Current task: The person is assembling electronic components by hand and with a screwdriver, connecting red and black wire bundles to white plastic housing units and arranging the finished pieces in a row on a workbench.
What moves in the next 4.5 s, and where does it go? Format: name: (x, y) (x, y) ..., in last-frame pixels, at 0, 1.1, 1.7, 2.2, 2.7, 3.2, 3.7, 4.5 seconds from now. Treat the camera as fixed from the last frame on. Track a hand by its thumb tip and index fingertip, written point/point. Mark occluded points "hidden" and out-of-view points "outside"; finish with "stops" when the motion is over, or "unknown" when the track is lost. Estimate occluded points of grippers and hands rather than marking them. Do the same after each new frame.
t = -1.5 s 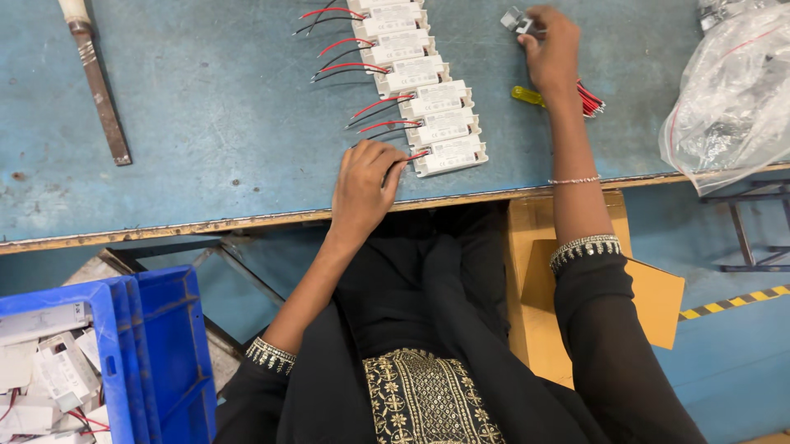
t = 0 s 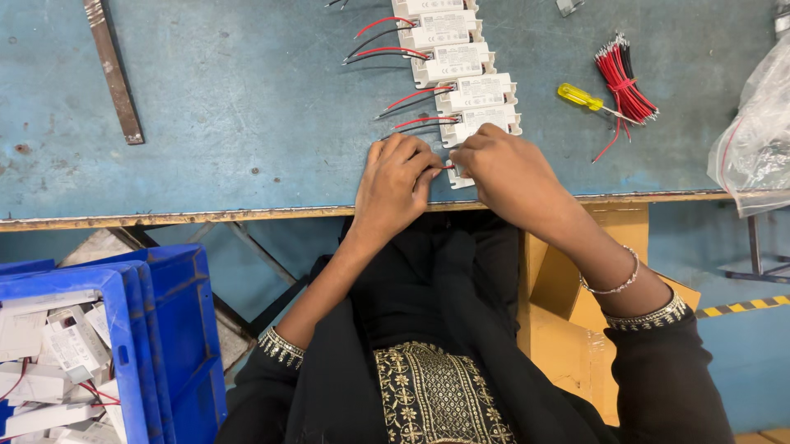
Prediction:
white housing unit with wires: (479, 123) (479, 123) (479, 123) (479, 123) (459, 150) (453, 167) stops
small grey plastic cap: (568, 6) (568, 6) (538, 9) (516, 48) (486, 136) (447, 158) (438, 160) (436, 161)
left hand: (435, 171)/(435, 167) (449, 190)/(446, 171) unknown
right hand: (483, 176)/(461, 164) (458, 193)/(464, 163) (527, 11)/outside (489, 50)/(498, 41) (465, 126)/(481, 124) (451, 162)/(449, 133) (442, 164)/(440, 139) (442, 165)/(446, 146)

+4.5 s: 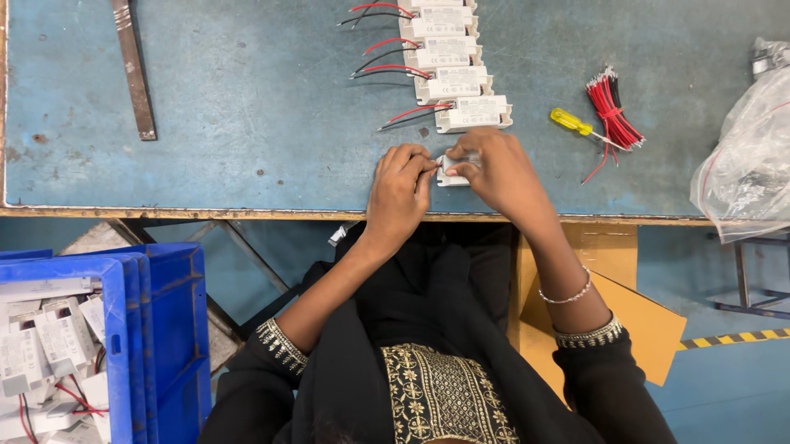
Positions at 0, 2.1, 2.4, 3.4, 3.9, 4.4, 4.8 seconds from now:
clear plastic bag of parts: (747, 148) (708, 127) (729, 123) (702, 121) (708, 126) (739, 129) (737, 139)
right hand: (450, 171)/(455, 153) (713, 90)/(745, 91) (740, 80)/(752, 90) (726, 79)/(716, 87) (722, 82)/(721, 96) outside/(774, 85) outside

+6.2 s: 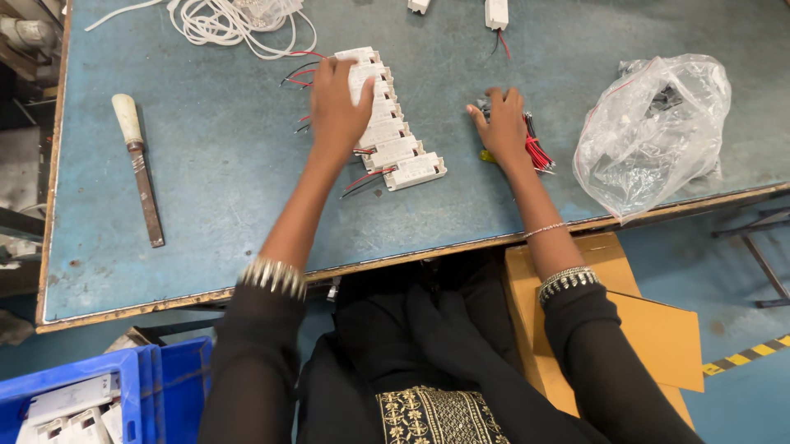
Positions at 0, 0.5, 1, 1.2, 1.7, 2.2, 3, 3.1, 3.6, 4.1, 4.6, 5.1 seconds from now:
white housing unit with wires: (415, 171) (415, 171) (415, 171) (415, 171) (415, 171) (416, 216) (407, 226) (408, 229) (400, 232) (410, 244) (414, 242) hidden
white housing unit with wires: (394, 153) (394, 153) (394, 153) (394, 153) (394, 153) (394, 153) (394, 153) (394, 153) (394, 153) (394, 153) (394, 153) (405, 191)
white housing unit with wires: (383, 112) (383, 122) (387, 139) (390, 148) stops
white housing unit with wires: (378, 92) (387, 101) (386, 119) (386, 127) stops
white housing unit with wires: (368, 76) (383, 85) (378, 110) stops
white housing unit with wires: (358, 58) (365, 67) (376, 90) stops
small grey plastic cap: hidden (497, 122) (490, 126) (445, 187) (424, 239) (438, 211) (409, 221) (408, 223) (405, 227) hidden hidden hidden
left hand: (372, 83)/(356, 64) (389, 77)/(365, 53) (425, 114)/(403, 76) (442, 205)/(437, 170) (424, 241)/(417, 236) (395, 223)/(394, 217) (394, 231)/(391, 227) (394, 233)/(391, 229) (389, 235)/(387, 230) (412, 248)/(400, 232) (410, 248)/(399, 236) unknown
right hand: (472, 111)/(489, 97) (490, 124)/(492, 114) (481, 124)/(480, 123) (465, 190)/(455, 187) (421, 251)/(423, 226) (436, 220)/(433, 196) (410, 233)/(401, 211) (408, 233)/(401, 213) (411, 227)/(406, 218) (412, 255)/(411, 225) (411, 252)/(414, 233) (414, 209)/(415, 179)

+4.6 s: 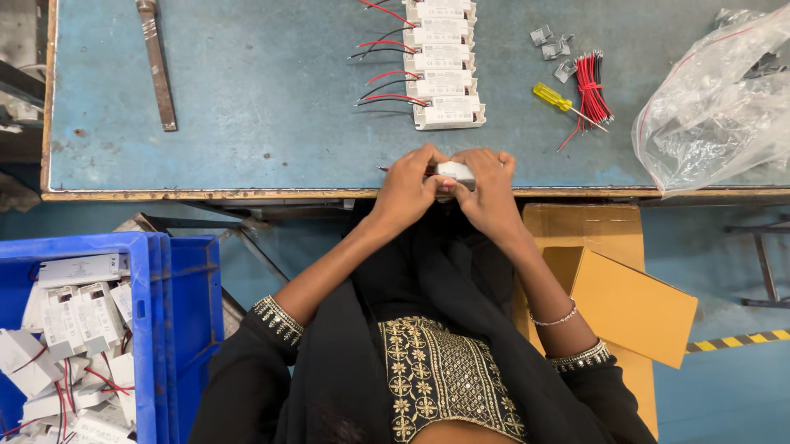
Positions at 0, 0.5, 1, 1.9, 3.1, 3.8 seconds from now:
white housing unit with wires: (448, 112) (445, 121) (446, 119) (465, 128) (463, 158) (466, 160)
small grey plastic cap: (564, 70) (564, 70) (562, 70) (503, 99) (453, 141) (448, 145)
right hand: (444, 185)/(452, 165) (455, 141)/(463, 107) (553, 69)/(569, 60) (494, 106)/(495, 89) (448, 155)/(448, 132) (453, 150)/(457, 133)

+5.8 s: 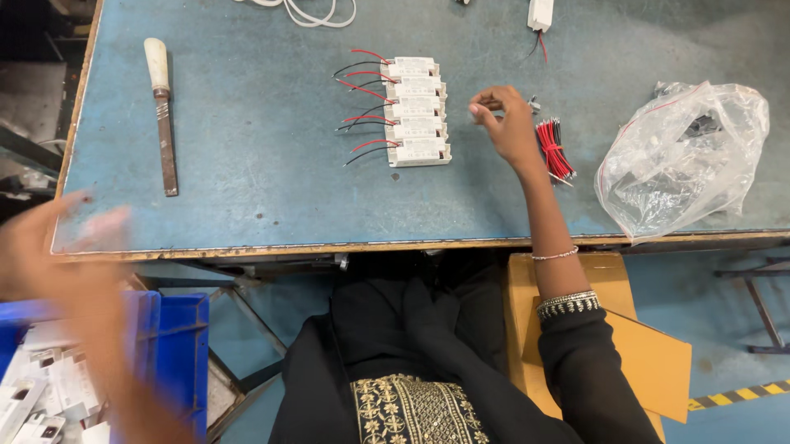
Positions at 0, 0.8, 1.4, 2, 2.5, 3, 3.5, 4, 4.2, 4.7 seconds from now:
white housing unit with wires: (420, 152) (418, 178) (429, 187) (429, 187) (429, 187) (429, 187) (410, 196) (408, 199) stops
white housing unit with wires: (416, 130) (423, 155) (416, 171) stops
white housing unit with wires: (415, 109) (432, 133) (416, 149) stops
white housing unit with wires: (416, 88) (428, 110) (416, 126) stops
white housing unit with wires: (411, 68) (411, 86) (410, 104) stops
red and black wire bundle: (553, 149) (553, 149) (552, 138) (567, 40) outside hidden hidden hidden hidden hidden
small grey plastic cap: (484, 109) (473, 171) (363, 168) (328, 206) (331, 211) (332, 193) (411, 185) (397, 193) stops
left hand: (99, 238)/(62, 220) (442, 113)/(418, 73) (374, 162)/(379, 149) (335, 197)/(330, 184) (337, 199)/(332, 191) (338, 192)/(324, 170) (375, 199)/(378, 183) (377, 202)/(377, 196) stops
right hand: (473, 108)/(476, 103) (468, 178)/(482, 159) (534, 135)/(558, 124) (583, 22)/(569, 31) outside (383, 216)/(360, 181) (409, 197)/(409, 176) (395, 206)/(390, 183) (398, 203)/(392, 185) (404, 199)/(403, 188)

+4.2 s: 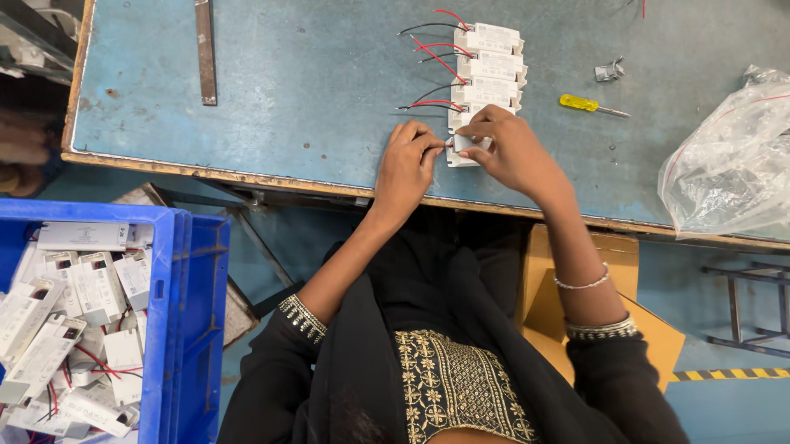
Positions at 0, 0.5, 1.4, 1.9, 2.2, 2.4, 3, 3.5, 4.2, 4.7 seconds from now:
white housing unit with wires: (467, 150) (461, 154) (466, 162) (290, 255) (200, 302) (90, 360) stops
white housing unit with wires: (469, 118) (469, 118) (469, 118) (469, 118) (469, 118) (469, 118) (469, 118) (459, 133) (458, 139) (452, 144)
small grey plastic cap: (604, 73) (604, 73) (604, 73) (604, 73) (594, 83) (591, 82) (578, 93) (473, 130) (450, 134) (446, 137)
left hand: (439, 150)/(440, 144) (440, 151)/(442, 145) (453, 171)/(441, 160) unknown
right hand: (462, 156)/(459, 134) (466, 151)/(466, 139) (456, 178)/(467, 151) (601, 83)/(611, 56) (585, 88)/(592, 73) (590, 94)/(589, 85) (569, 98)/(581, 81) (466, 141)/(472, 118) (450, 146)/(443, 123) (449, 142)/(446, 127)

